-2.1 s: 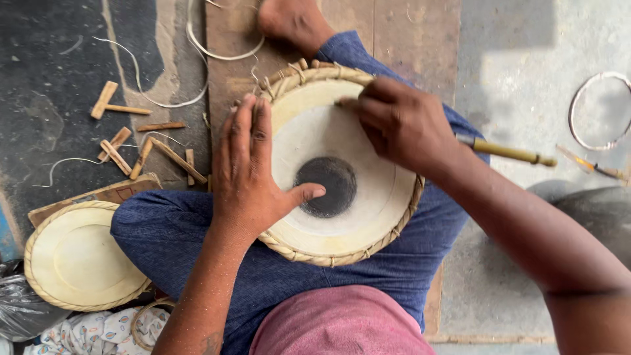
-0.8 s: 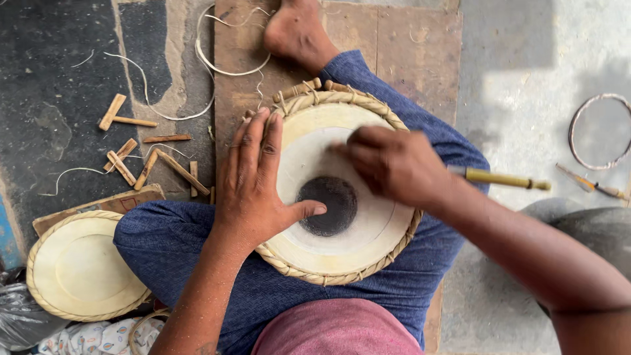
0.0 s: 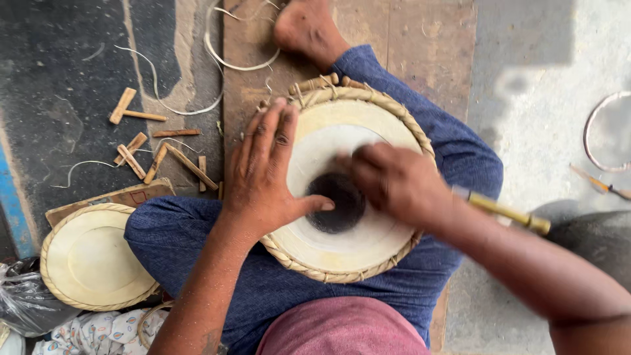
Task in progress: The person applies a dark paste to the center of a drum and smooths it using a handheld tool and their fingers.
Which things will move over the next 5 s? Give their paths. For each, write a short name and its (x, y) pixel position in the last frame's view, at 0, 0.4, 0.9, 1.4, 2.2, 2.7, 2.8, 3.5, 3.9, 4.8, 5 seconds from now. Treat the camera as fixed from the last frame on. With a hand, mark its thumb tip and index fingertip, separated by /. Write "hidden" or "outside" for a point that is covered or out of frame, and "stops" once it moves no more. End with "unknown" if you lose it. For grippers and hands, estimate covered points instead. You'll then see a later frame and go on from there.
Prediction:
scraping blade with yellowish wooden handle: (458, 191) (455, 205) (471, 172) (466, 184) (461, 162) (455, 198) (463, 161) (463, 176) (457, 192) (460, 186) (459, 177)
left hand: (331, 207)/(289, 106) (332, 210)/(301, 107) (333, 206)/(308, 97) (330, 204)/(258, 127) (329, 207)/(255, 130) (330, 206)/(266, 121) (329, 206)/(265, 121) (332, 206)/(274, 116) (331, 206)/(283, 111) (331, 206)/(293, 105) (332, 208)/(297, 106)
right hand: (363, 168)/(343, 144) (359, 195)/(333, 165) (375, 151)/(356, 130) (367, 148)/(351, 130) (369, 149)/(350, 128) (355, 180)/(334, 156) (372, 163)/(347, 139) (370, 157)/(352, 135) (364, 172)/(339, 148) (362, 163)/(346, 138) (359, 169)/(339, 150)

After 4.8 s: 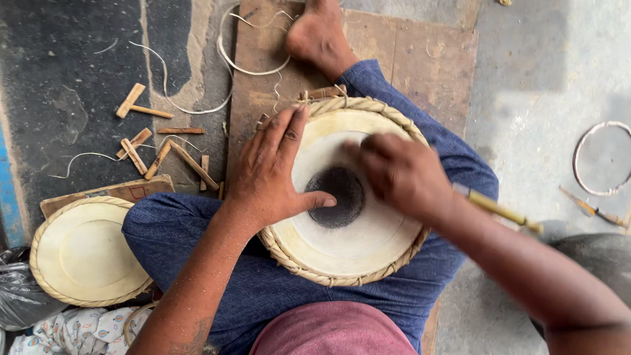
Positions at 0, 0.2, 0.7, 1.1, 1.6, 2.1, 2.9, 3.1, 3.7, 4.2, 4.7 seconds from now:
tabla drum with black center and braided rim: (343, 191) (342, 195) (343, 193) (341, 192) (345, 193) (345, 196) (347, 198) (345, 197) (348, 199) stops
scraping blade with yellowish wooden handle: (458, 189) (458, 181) (449, 210) (469, 186) (461, 203) (467, 177) (460, 212) (462, 190) (465, 178) (461, 165) (462, 165)
left hand: (332, 206)/(301, 106) (333, 207)/(305, 106) (330, 204)/(313, 101) (335, 204)/(269, 121) (336, 203)/(283, 117) (333, 208)/(292, 112) (338, 205)/(311, 105) (338, 206)/(314, 107) (343, 208)/(330, 103) (345, 209)/(348, 105) (343, 204)/(359, 106)
right hand: (365, 165)/(350, 140) (361, 170)/(343, 150) (357, 181)/(338, 156) (370, 149)/(355, 132) (370, 172)/(355, 149) (373, 170)/(352, 146) (368, 191)/(345, 159) (372, 172)/(357, 143) (370, 167)/(354, 143) (363, 171)/(343, 147) (360, 180)/(339, 161)

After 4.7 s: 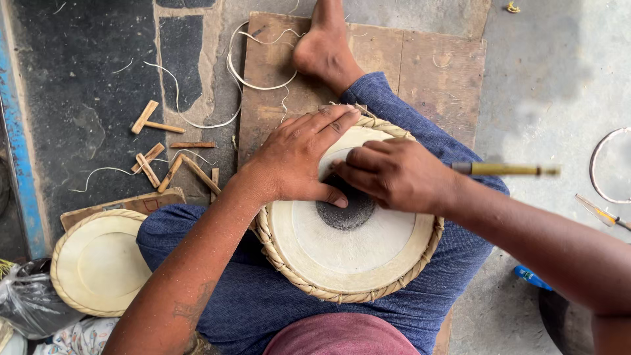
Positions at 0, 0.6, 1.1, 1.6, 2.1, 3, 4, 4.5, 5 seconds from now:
scraping blade with yellowish wooden handle: (459, 168) (461, 165) (458, 150) (443, 119) (505, 195) (489, 236) (503, 218) (484, 254) hidden
left hand: (342, 210)/(355, 111) (340, 142)/(358, 98) (339, 121)/(367, 94) (339, 119)/(365, 99) (199, 147)/(225, 118) (221, 197)/(180, 163) (387, 279)/(372, 208) (268, 239)/(253, 210) (172, 284)/(163, 281)
right hand: (357, 185)/(335, 166) (367, 184)/(337, 167) (360, 171)/(337, 157) (344, 171)/(331, 165) (506, 139)/(503, 130) (504, 193)/(502, 185) (541, 181)/(536, 173) (503, 220)/(499, 218) (456, 215)/(457, 217)

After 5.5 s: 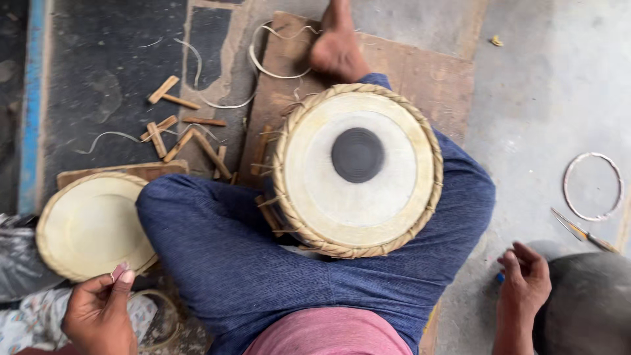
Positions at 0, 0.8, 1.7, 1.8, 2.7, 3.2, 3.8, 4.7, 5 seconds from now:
tabla drum with black center and braided rim: (357, 171) (357, 171) (367, 166) (364, 166) (360, 146) (358, 159) (356, 158) (360, 167) (358, 160)
small piece of sandpaper: (119, 271) (378, 262) (308, 185) (308, 187) (362, 157) (304, 176) (326, 219) (308, 201) (303, 186)
left hand: (128, 275)/(120, 279) (374, 271)/(361, 264) (318, 99)/(325, 101) (318, 98)/(323, 100) (295, 120)/(289, 114) (321, 106)/(327, 84) (310, 118)/(314, 100) (329, 109)/(333, 98) (316, 109)/(317, 95)
right hand: (509, 255)/(516, 246) (384, 283)/(380, 260) (309, 193)/(314, 184) (306, 189)/(312, 181) (365, 157)/(375, 154) (309, 180)/(313, 175) (317, 209)/(324, 202) (307, 207)/(314, 199) (304, 187)/(310, 181)

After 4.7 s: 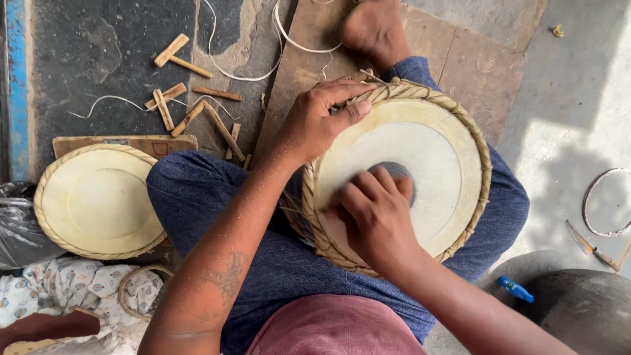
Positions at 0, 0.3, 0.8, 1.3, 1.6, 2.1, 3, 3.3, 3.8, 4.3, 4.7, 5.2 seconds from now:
tabla drum with black center and braided rim: (395, 179) (396, 174) (402, 157) (396, 161) (397, 161) (396, 158) (401, 159) (403, 160) (404, 156) (396, 154) (398, 157) (390, 156)
small piece of sandpaper: (333, 210) (329, 192) (336, 153) (329, 186) (349, 235) (328, 176) (342, 217) (346, 231) (353, 231) (359, 230) (342, 228) (347, 229)
left hand: (368, 106)/(370, 91) (352, 105)/(353, 86) (333, 108)/(328, 88) (362, 93)/(360, 71) (358, 98)/(352, 77) (350, 95)/(347, 79) (371, 93)/(370, 64) (370, 101)/(365, 76) (348, 93)/(350, 80) (369, 83)/(374, 56) (358, 88)/(357, 69) (349, 98)/(347, 81)
right hand: (331, 216)/(341, 210) (329, 193)/(338, 189) (335, 155)/(353, 144) (330, 195)/(341, 189) (339, 228)/(351, 221) (332, 179)/(340, 174) (341, 206)/(355, 204) (335, 221)/(349, 217) (336, 189)/(349, 185) (353, 232)/(363, 222) (338, 223)/(346, 219) (333, 192)/(346, 190)

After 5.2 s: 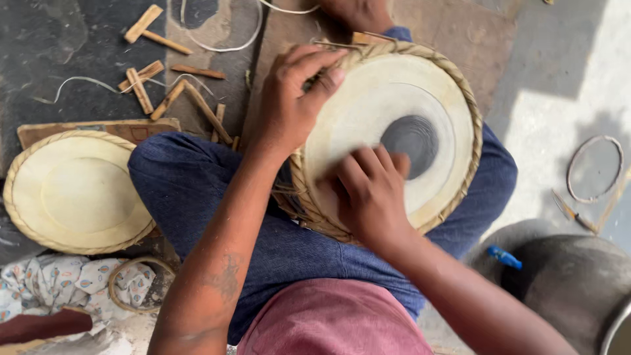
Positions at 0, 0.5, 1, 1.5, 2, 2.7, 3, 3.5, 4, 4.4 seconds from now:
tabla drum with black center and braided rim: (385, 144) (389, 146) (394, 146) (395, 157) (406, 145) (384, 146) (383, 144) (389, 140) (385, 148) (382, 146)
small piece of sandpaper: (343, 218) (348, 220) (322, 187) (325, 176) (341, 158) (360, 231) (316, 190) (350, 191) (314, 186) (302, 168)
left hand: (348, 81)/(346, 64) (364, 68)/(364, 39) (362, 69)/(363, 44) (365, 76)/(364, 50) (350, 81)/(345, 55) (363, 66)/(359, 38) (361, 66)/(359, 41) (334, 78)/(315, 57) (356, 64)/(351, 47) (350, 62)/(347, 45)
right hand: (329, 180)/(343, 178) (341, 220)/(359, 213) (323, 189)/(338, 185) (332, 179)/(342, 174) (350, 166)/(363, 154) (344, 221)/(356, 217) (319, 196)/(331, 189) (347, 193)/(366, 186) (318, 192)/(329, 182) (309, 175)/(317, 166)

